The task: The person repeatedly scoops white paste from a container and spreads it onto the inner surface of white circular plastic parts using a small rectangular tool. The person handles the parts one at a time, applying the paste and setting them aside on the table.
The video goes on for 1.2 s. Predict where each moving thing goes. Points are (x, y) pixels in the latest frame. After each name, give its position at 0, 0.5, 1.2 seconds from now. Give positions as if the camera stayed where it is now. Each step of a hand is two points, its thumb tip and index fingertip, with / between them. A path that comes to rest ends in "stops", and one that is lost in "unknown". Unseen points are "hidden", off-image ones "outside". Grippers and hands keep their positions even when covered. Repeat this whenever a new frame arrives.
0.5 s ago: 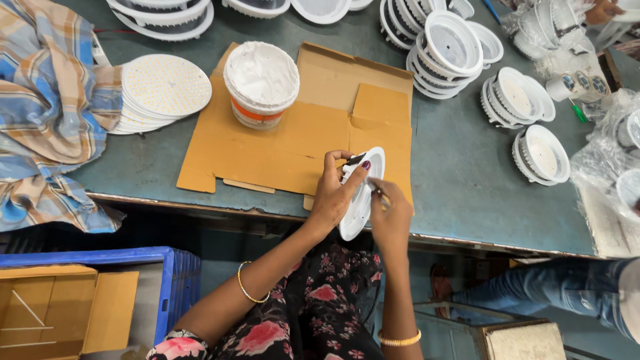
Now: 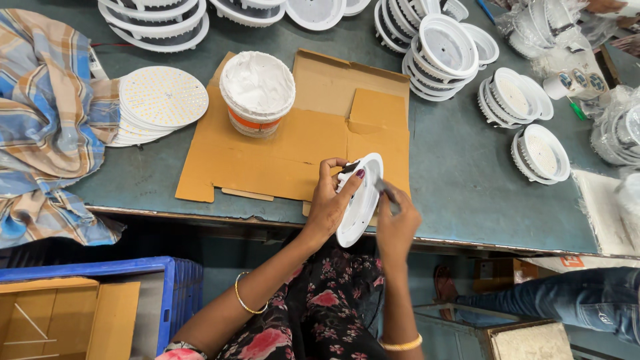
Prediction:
small gray rectangular scraper: (386, 193) (386, 206) (376, 204)
right hand: (383, 194)/(385, 183) (379, 206)/(382, 199) (369, 205)/(371, 196)

